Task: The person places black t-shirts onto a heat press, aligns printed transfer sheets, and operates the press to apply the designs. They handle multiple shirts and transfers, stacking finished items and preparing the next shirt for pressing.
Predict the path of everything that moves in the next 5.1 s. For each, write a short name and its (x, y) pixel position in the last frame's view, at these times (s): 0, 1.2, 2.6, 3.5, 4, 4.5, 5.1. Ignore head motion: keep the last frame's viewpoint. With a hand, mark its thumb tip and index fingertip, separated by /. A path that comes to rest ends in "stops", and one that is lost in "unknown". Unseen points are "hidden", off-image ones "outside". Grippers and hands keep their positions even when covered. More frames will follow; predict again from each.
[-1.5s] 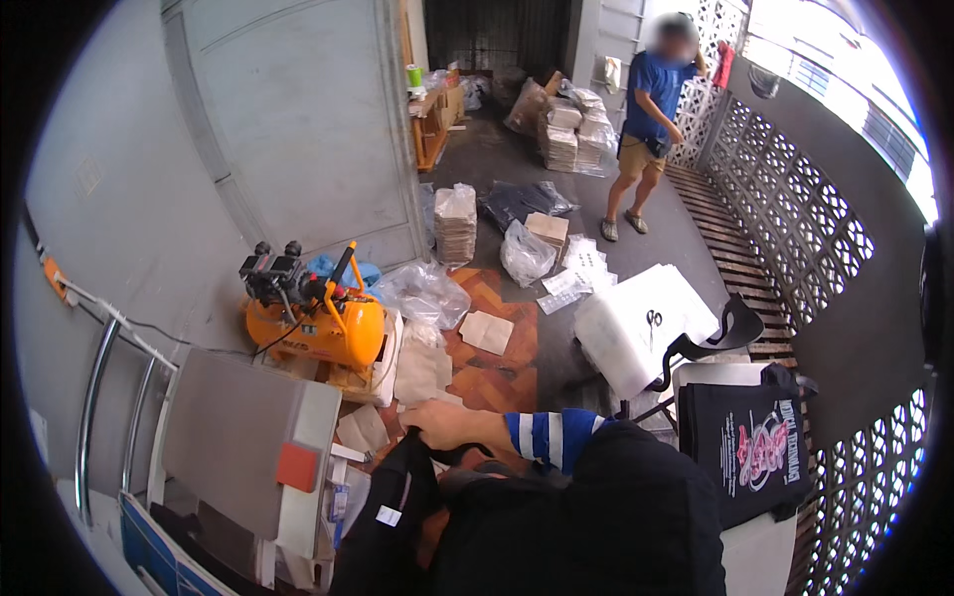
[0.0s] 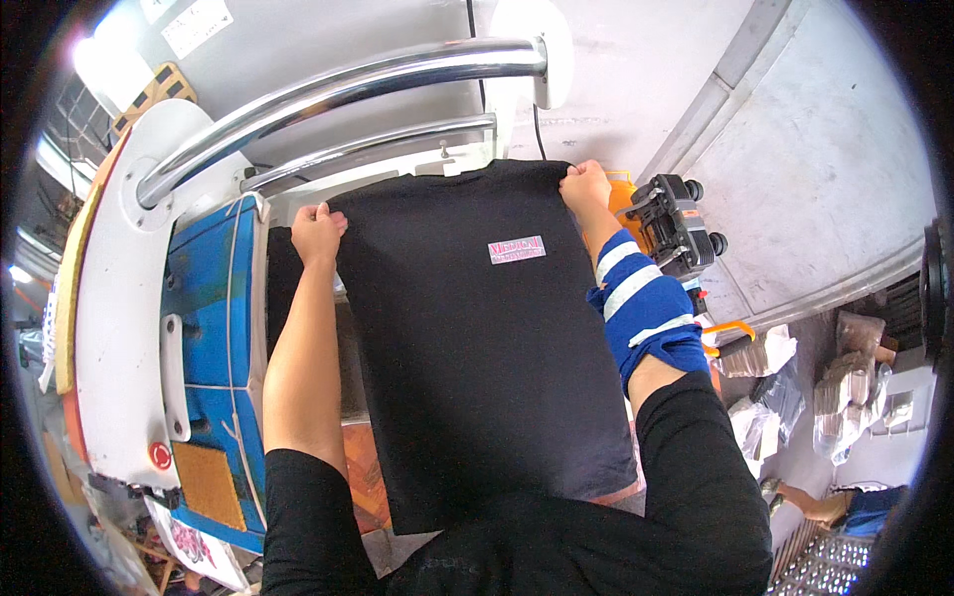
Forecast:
black t-shirt with small chest logo: (477, 343) (189, 481) stops
small logo transfer film: (517, 249) (581, 188) outside hidden hidden hidden hidden
blue and white heat press head: (179, 343) (176, 354) (293, 466) (514, 306) (523, 312) (430, 383) (430, 383)
left hand: (325, 203)/(329, 206) (142, 489)/(136, 482) outside/(322, 593) (268, 483)/(279, 484) (200, 451)/(214, 451) (204, 470)/(209, 466) (228, 491)/(212, 472)
right hand: (568, 171)/(574, 174) (610, 176)/(609, 169) outside (629, 428)/(728, 392) (649, 426)/(741, 402) (349, 482)/(356, 481) (282, 499)/(285, 476)

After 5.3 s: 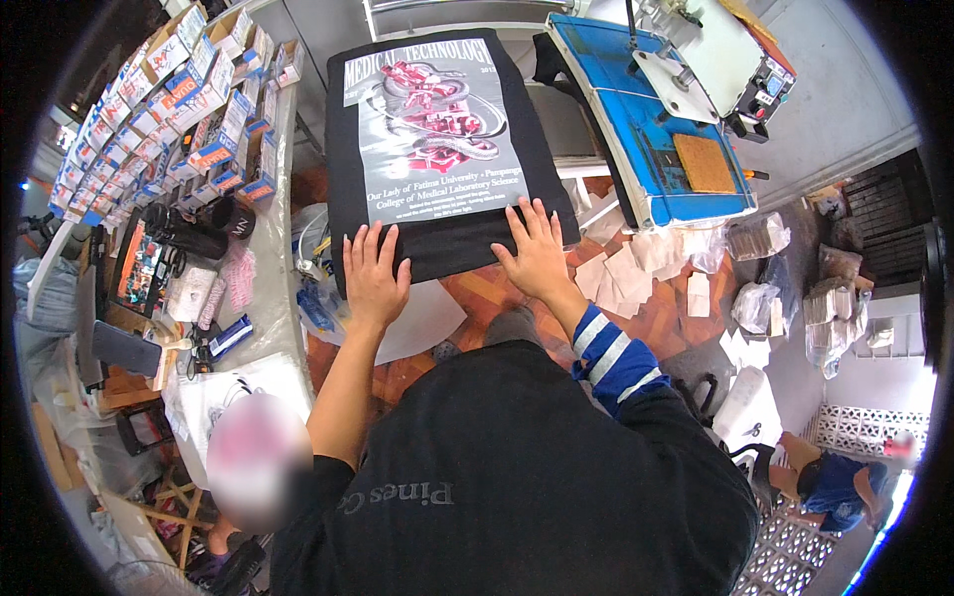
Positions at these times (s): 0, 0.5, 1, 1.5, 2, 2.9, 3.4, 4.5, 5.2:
black t-shirt with large transfer sheet: (435, 149) (435, 149) (435, 149) (440, 146) (437, 137) (440, 145) (434, 143) (447, 112) (371, 506)
left hand: (405, 262)/(393, 228) (402, 262)/(393, 228) (403, 262)/(392, 228) (346, 253)/(327, 235) (328, 260)/(328, 264) (319, 205)/(320, 202) (320, 210)/(321, 199) (292, 173)/(306, 169) outside

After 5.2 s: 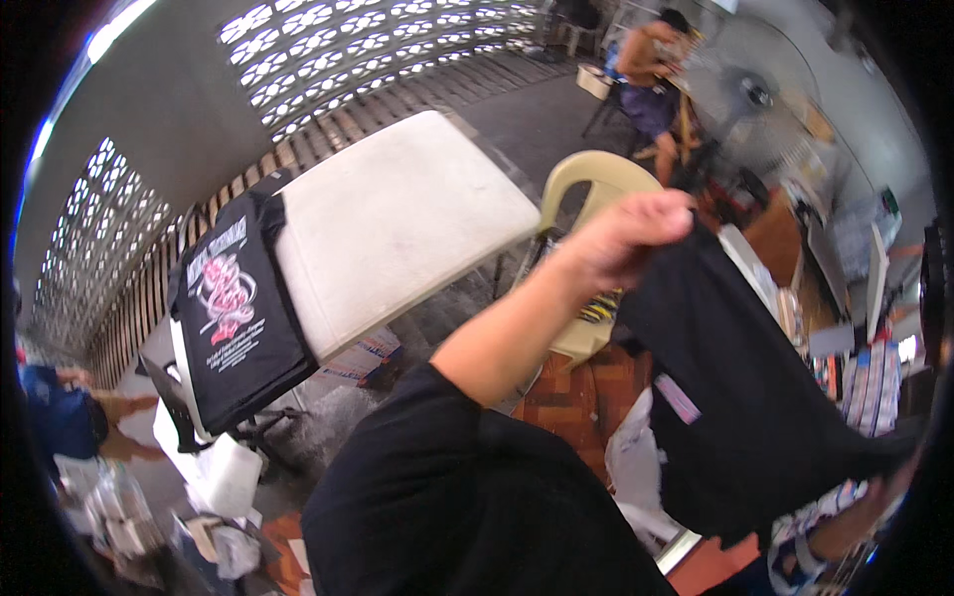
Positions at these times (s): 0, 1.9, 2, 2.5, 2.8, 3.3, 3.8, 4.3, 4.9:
black t-shirt with large transfer sheet: (745, 410) (407, 212) (408, 210) stops
left hand: (675, 219)/(693, 216) (379, 282)/(358, 268) (366, 276)/(346, 264) (281, 222)/(259, 219) (283, 224)/(263, 219) (284, 223)/(265, 218) (285, 223)/(266, 218) (354, 242)/(350, 224) (583, 370)/(584, 367)
right hand: (873, 421)/(870, 412) (582, 402)/(581, 406) (581, 402)/(581, 406) (496, 357)/(500, 359) (466, 356)/(471, 355) (462, 358)/(468, 359) (457, 357)/(464, 359) (462, 371)/(466, 373) (518, 527)/(518, 528)

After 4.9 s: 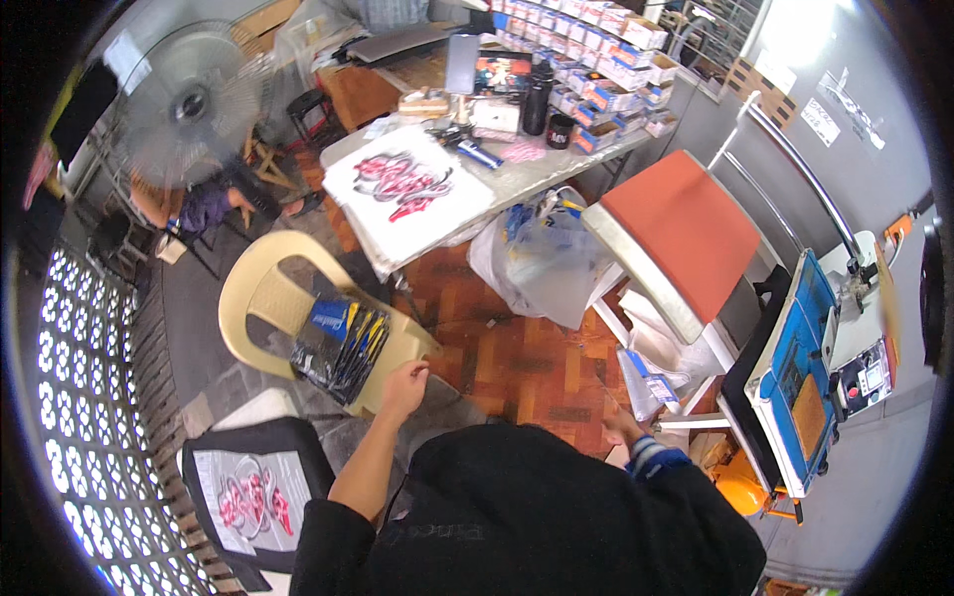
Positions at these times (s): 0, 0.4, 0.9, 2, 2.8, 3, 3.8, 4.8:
blue cookie packet: (480, 155) (480, 155) (483, 180) (473, 195) (513, 187) (540, 201) (528, 238) (514, 238)
black-handled scissors: hidden hidden hidden hidden (532, 218) (550, 284) (537, 281) (542, 266)
left hand: (426, 372)/(425, 367) (453, 195)/(456, 201) (471, 174)/(450, 180) (470, 231)/(479, 239) (510, 207)/(515, 212) (538, 217)/(542, 223) (524, 254)/(528, 261) (517, 238)/(518, 246)
right hand: (594, 417)/(596, 415) (590, 475)/(589, 481) (534, 433)/(532, 439) (504, 113)/(505, 111) (527, 235)/(529, 223) (538, 298)/(548, 285) (524, 286)/(532, 284) (532, 275)/(540, 275)

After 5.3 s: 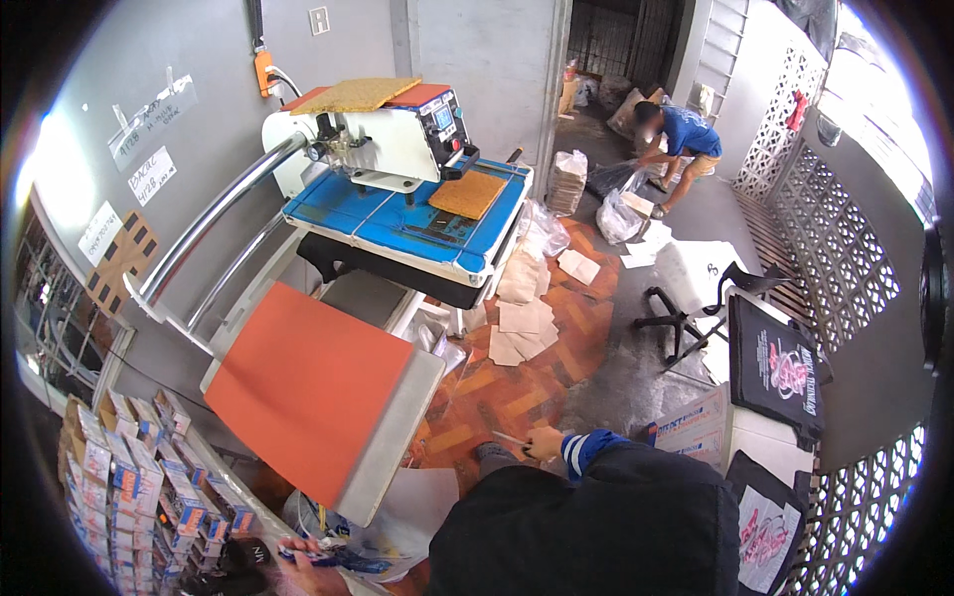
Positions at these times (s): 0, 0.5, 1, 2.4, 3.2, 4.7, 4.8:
blue cookie packet: (306, 556) (291, 466) (312, 395) (517, 313) (604, 330) hidden (567, 297)
black-handled scissors: (516, 441) (549, 417) (558, 421) (568, 435) (568, 442) hidden hidden
left hand: (299, 553)/(288, 539) (330, 444)/(291, 433) (355, 391)/(329, 362) (552, 394)/(544, 379) (594, 435)/(632, 406) (615, 395)/(643, 368) (585, 400)/(625, 349)
right hand: (525, 452)/(527, 447) (544, 418)/(548, 414) (549, 422)/(555, 416) (564, 437)/(571, 433) (566, 449)/(570, 449) (563, 400)/(565, 401) (557, 382)/(557, 381)

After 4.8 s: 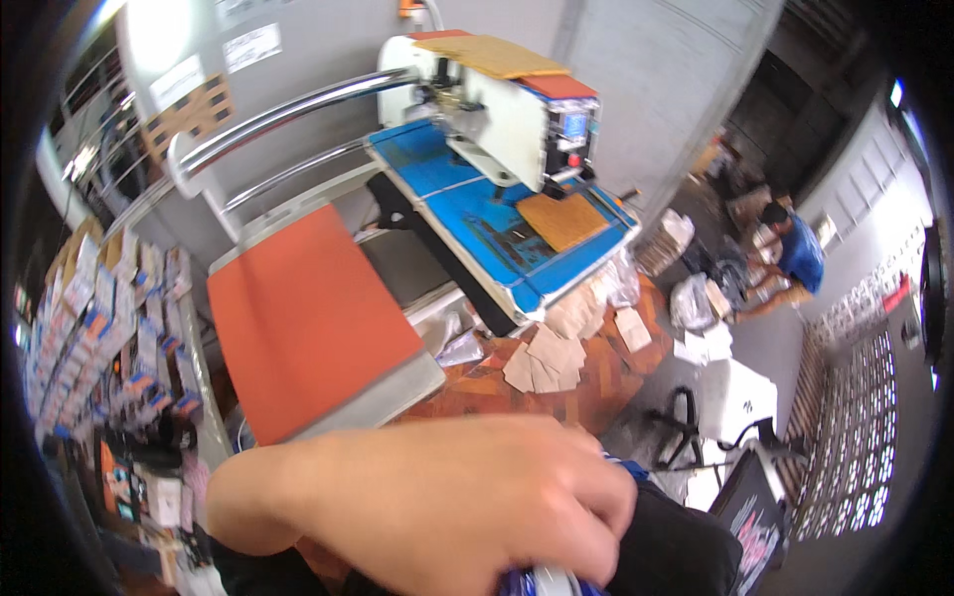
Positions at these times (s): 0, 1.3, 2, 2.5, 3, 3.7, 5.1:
blue cookie packet: (549, 583) (245, 540) (201, 533) stops
black t-shirt in plastic packaging: hidden outside outside outside outside outside (567, 444)
left hand: (514, 595)/(595, 576) (258, 534)/(251, 539) (245, 544)/(249, 546) (455, 593)/(456, 590) outside outside (553, 545)/(549, 543)
right hand: (544, 437)/(545, 436) (408, 159)/(400, 154) (439, 457)/(441, 453) (422, 435)/(423, 428) (455, 449)/(452, 441) (500, 509)/(495, 496) (585, 381)/(569, 368)

